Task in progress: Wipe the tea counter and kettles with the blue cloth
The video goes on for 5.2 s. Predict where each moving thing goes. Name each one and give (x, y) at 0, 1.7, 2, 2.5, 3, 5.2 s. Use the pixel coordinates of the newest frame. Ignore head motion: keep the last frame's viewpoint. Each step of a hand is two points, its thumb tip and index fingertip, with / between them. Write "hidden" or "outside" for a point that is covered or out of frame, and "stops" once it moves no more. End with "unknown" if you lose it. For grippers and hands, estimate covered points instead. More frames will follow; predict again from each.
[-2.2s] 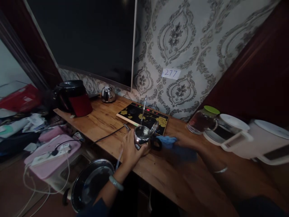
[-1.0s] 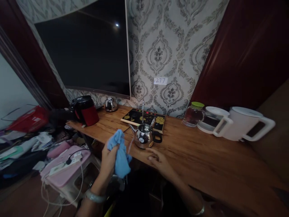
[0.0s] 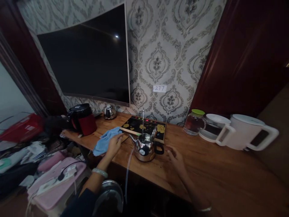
blue cloth: (106, 140) (106, 140) (106, 140) (106, 140) (106, 140) (116, 132)
round steel kettle with steel lid: (145, 148) (145, 148) (145, 148) (145, 148) (145, 148) (162, 158)

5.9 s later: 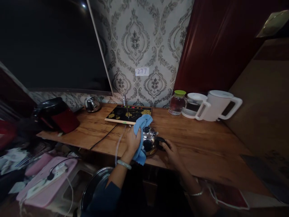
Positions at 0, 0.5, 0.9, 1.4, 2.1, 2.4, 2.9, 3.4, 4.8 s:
blue cloth: (141, 134) (137, 137) (133, 140) (145, 146) (132, 142) (127, 150) (172, 150) (172, 124) (158, 131)
round steel kettle with steel lid: (149, 141) (149, 141) (149, 141) (149, 133) (148, 141) (147, 141) (147, 142) (149, 138) (150, 139)
left hand: (139, 128)/(141, 127) (136, 141)/(136, 141) (132, 148)/(130, 142) (141, 156)/(150, 152) (133, 143)/(134, 134) (126, 151)/(129, 141) (170, 164)/(167, 141) (153, 141)/(141, 124) (153, 140)/(142, 127)
right hand: (162, 142)/(160, 142) (162, 142)/(159, 142) (162, 142)/(159, 142) (163, 142)/(160, 140) (162, 143)/(160, 142) (162, 143)/(160, 142) (165, 168)/(166, 144) (168, 124)/(167, 113) (155, 129)/(151, 127)

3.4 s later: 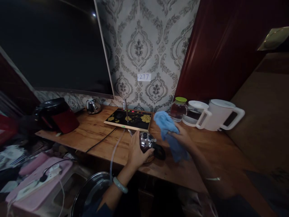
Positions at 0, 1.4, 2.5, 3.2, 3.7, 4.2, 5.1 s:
blue cloth: (171, 131) (156, 138) (143, 147) (133, 168) (105, 175) (90, 129) (89, 132)
round steel kettle with steel lid: (146, 145) (147, 146) (144, 152) (146, 146) (146, 146) (144, 149) (160, 150)
left hand: (151, 148)/(139, 130) (151, 147)/(140, 132) (148, 147)/(141, 134) (137, 180)/(147, 182) (105, 170)/(108, 159) (92, 127)/(81, 122) (148, 160)/(145, 146)
right hand: (167, 131)/(166, 120) (153, 135)/(150, 133) (154, 157)/(142, 148) (146, 172)/(136, 155) (111, 201)/(108, 178) (162, 153)/(162, 147) (169, 151)/(167, 153)

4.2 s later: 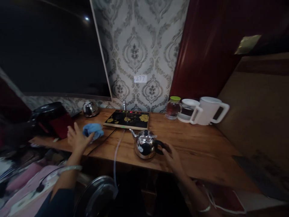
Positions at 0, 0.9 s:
round steel kettle with steel lid: (146, 145) (161, 145)
left hand: (95, 129)/(83, 125) (150, 157)/(146, 144)
right hand: (163, 148)/(163, 143) (169, 145)/(168, 148)

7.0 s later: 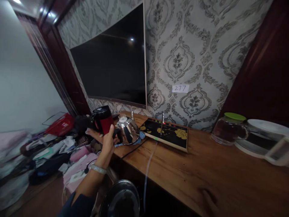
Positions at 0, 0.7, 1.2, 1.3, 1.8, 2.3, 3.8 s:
steel gooseneck kettle with glass lid: (127, 131) (166, 167) (167, 158) (166, 157) (169, 155) stops
left hand: (114, 125)/(116, 135) (156, 162)/(153, 175) (164, 162)/(169, 172) (166, 163)/(170, 172) (173, 170)/(174, 165) (163, 164)/(158, 151) (163, 163)/(156, 151)
right hand: (201, 189)/(200, 186) (204, 188)/(197, 187) (204, 189)/(199, 188) (205, 188)/(199, 188) (180, 173)/(183, 158) (182, 161)/(177, 149) (179, 144)/(180, 150)

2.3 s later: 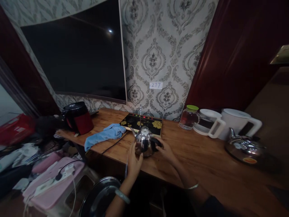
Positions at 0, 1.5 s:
right hand: (156, 147)/(152, 138) (153, 133)/(155, 138)

